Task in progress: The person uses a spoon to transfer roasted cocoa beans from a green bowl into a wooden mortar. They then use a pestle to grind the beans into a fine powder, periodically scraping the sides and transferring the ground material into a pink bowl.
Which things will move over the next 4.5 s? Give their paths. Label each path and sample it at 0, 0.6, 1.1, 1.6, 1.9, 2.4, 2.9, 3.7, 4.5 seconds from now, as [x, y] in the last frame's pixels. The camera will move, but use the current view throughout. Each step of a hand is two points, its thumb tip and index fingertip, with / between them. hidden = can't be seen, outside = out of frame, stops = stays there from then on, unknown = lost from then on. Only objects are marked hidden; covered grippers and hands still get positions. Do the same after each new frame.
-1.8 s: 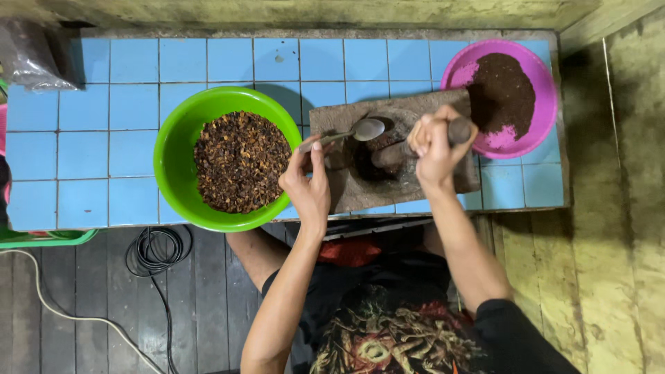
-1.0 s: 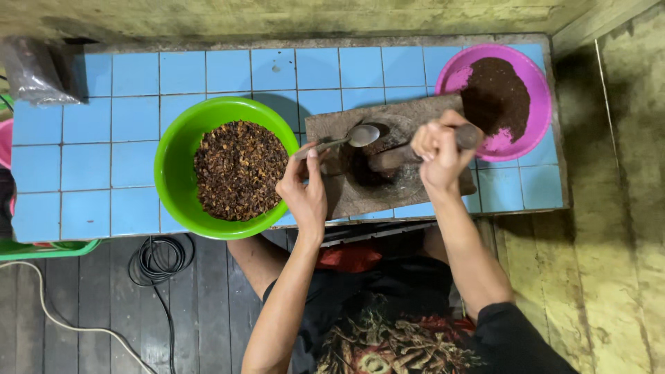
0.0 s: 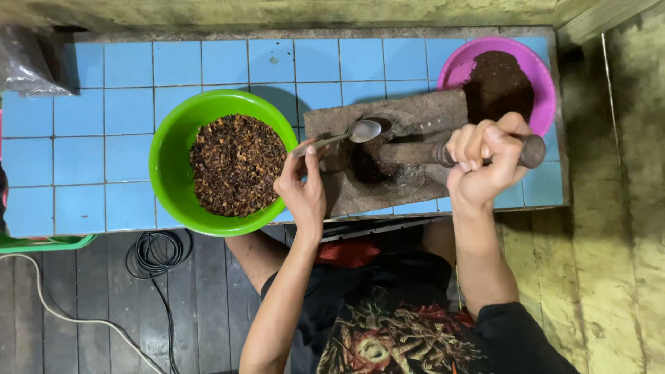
wooden pestle: [453, 153] [422, 139] [404, 146] [412, 158] [437, 156] [430, 155] [418, 152] [417, 155] [410, 159]
right hand: [489, 129]/[491, 154] [428, 113]/[442, 134] [397, 126]/[411, 146] [416, 139]/[427, 157] [452, 132]/[460, 153] [449, 129]/[455, 149] [432, 129]/[439, 148] [426, 132]/[432, 155] [404, 142]/[413, 162]

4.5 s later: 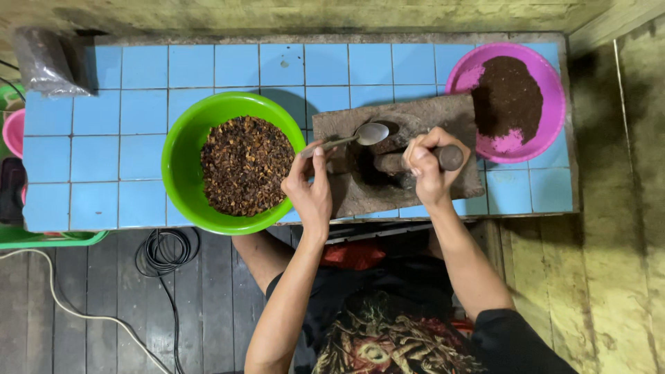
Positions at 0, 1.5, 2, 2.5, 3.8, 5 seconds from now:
wooden pestle: [416, 161] [419, 146] [483, 161] [430, 160] [429, 156] [425, 166]
right hand: [410, 144]/[419, 164] [415, 135]/[420, 144] [552, 146]/[529, 168] [450, 135]/[451, 157] [444, 137]/[447, 157] [429, 145]/[433, 170]

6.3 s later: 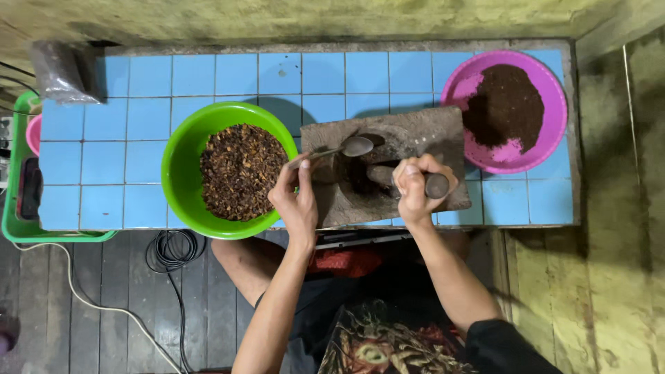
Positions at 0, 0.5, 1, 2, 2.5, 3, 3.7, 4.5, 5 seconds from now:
wooden pestle: [405, 180] [424, 183] [447, 176] [395, 171] [414, 180] [448, 183] [432, 179] [409, 167] [422, 175]
right hand: [404, 163]/[407, 189] [443, 169]/[448, 191] [486, 161]/[481, 186] [393, 146]/[401, 170] [425, 159]/[429, 181] [490, 174]/[486, 193] [476, 161]/[464, 189] [426, 140]/[427, 164] [446, 153]/[448, 169]

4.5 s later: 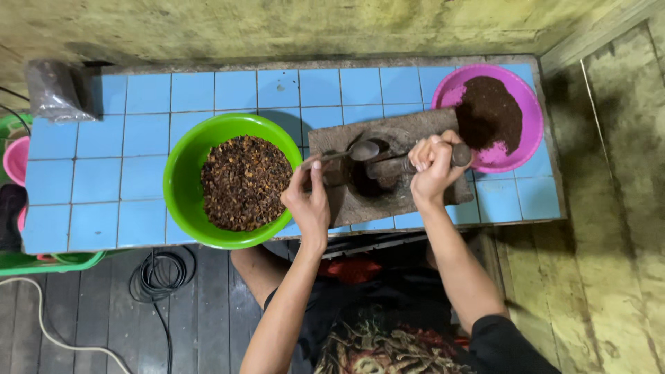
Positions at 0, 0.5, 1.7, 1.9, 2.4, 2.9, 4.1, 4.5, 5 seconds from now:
wooden pestle: [417, 163] [431, 168] [412, 161] [408, 160] [421, 165] [408, 174] [452, 168] [424, 172] [419, 171]
right hand: [432, 137]/[433, 159] [453, 146]/[455, 161] [407, 148]/[414, 159] [400, 160]/[409, 148] [436, 134]/[438, 161] [404, 157]/[411, 181] [508, 143]/[495, 173] [444, 148]/[443, 172] [438, 149]/[437, 171]

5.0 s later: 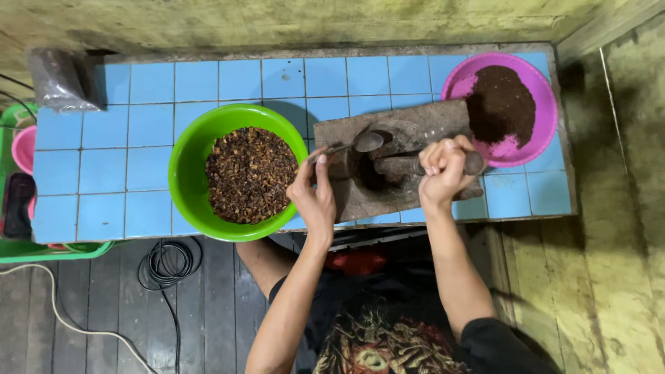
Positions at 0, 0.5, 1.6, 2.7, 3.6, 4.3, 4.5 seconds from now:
wooden pestle: [427, 164] [454, 163] [431, 164] [454, 173] [428, 163] [433, 162] [438, 160]
right hand: [447, 142]/[445, 165] [508, 148]/[490, 174] [458, 138]/[450, 164] [500, 151]/[485, 178] [448, 138]/[443, 164] [472, 134]/[458, 161] [479, 128]/[465, 159]

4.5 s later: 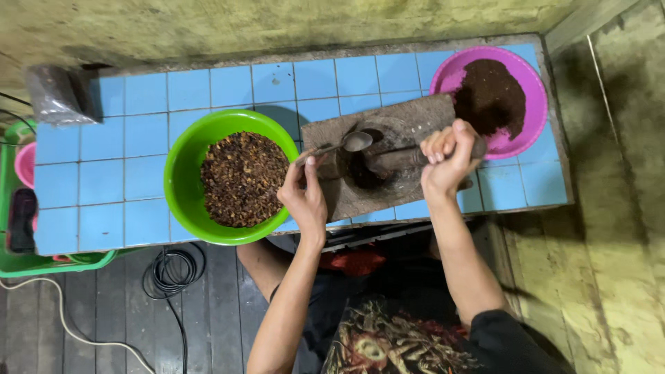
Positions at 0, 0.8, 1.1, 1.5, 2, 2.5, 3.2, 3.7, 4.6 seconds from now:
wooden pestle: [424, 156] [428, 165] [407, 159] [406, 145] [402, 147] [405, 157] [415, 153] [433, 152] [419, 153]
right hand: [462, 123]/[450, 154] [471, 145]/[458, 175] [415, 136]/[414, 163] [401, 122]/[409, 139] [381, 145]/[411, 134] [400, 140]/[404, 155] [429, 129]/[432, 152] [475, 134]/[465, 158] [444, 124]/[445, 148]

